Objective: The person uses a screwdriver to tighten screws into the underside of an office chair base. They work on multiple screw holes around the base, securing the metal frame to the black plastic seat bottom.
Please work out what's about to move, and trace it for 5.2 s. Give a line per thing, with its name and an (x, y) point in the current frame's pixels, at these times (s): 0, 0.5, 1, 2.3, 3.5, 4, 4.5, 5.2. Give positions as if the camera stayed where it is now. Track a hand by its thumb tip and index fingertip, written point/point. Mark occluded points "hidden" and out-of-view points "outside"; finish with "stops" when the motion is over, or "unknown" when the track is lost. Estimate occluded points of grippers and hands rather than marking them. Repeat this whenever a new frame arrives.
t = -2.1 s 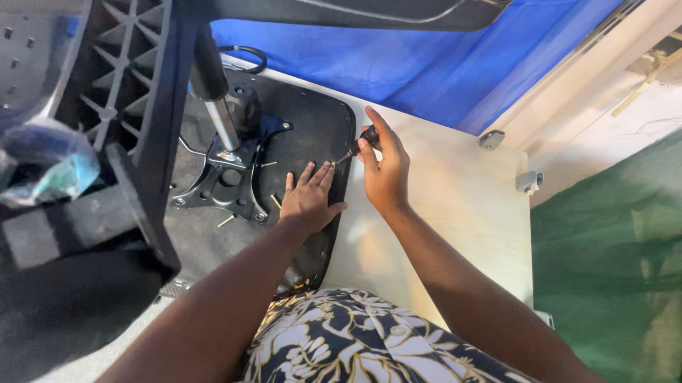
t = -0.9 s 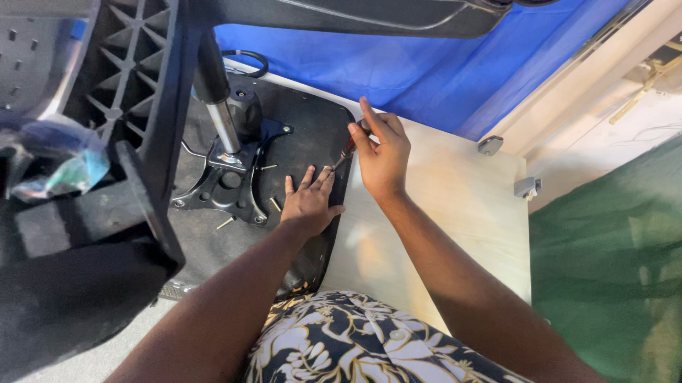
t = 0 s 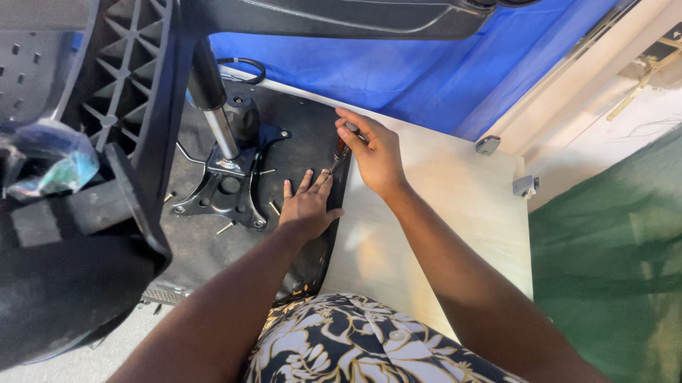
left hand: (341, 214)/(329, 176) (342, 212)/(329, 175) (343, 212)/(329, 176) (339, 222)/(329, 186) (339, 246)/(331, 205) stops
right hand: (340, 130)/(338, 109) (336, 127)/(336, 128) (344, 120)/(340, 125) (338, 154)/(341, 139) (358, 131)/(354, 110) (357, 128)/(356, 109) (350, 127)/(353, 111) (351, 126)/(353, 112)

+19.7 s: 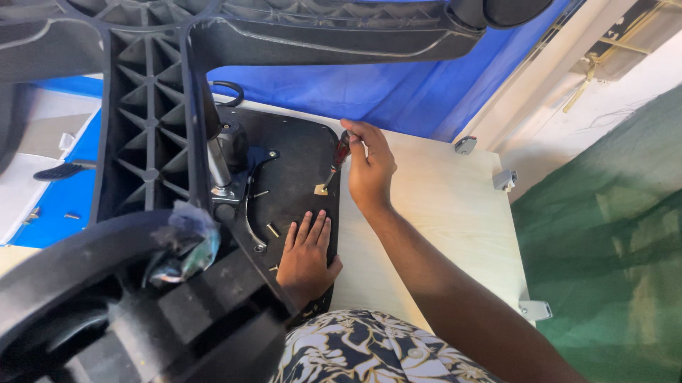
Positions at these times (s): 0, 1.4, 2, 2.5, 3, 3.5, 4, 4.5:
right hand: (353, 134)/(347, 121) (333, 144)/(334, 131) (328, 144)/(330, 134) (340, 145)/(334, 130) (344, 143)/(334, 127) (342, 141)/(338, 124) stops

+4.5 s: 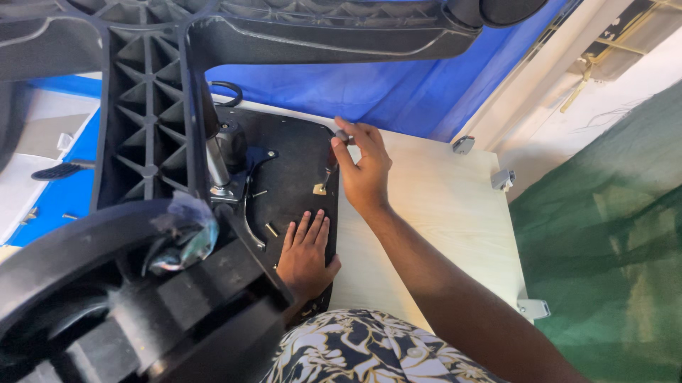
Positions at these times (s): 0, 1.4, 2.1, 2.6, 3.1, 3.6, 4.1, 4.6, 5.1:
right hand: (336, 140)/(338, 121) (341, 138)/(335, 123) (330, 141)/(329, 130) (331, 145)/(322, 129) (333, 141)/(329, 121) (333, 141)/(332, 124) (331, 146)/(336, 119) (325, 147)/(327, 131) (323, 148)/(326, 133)

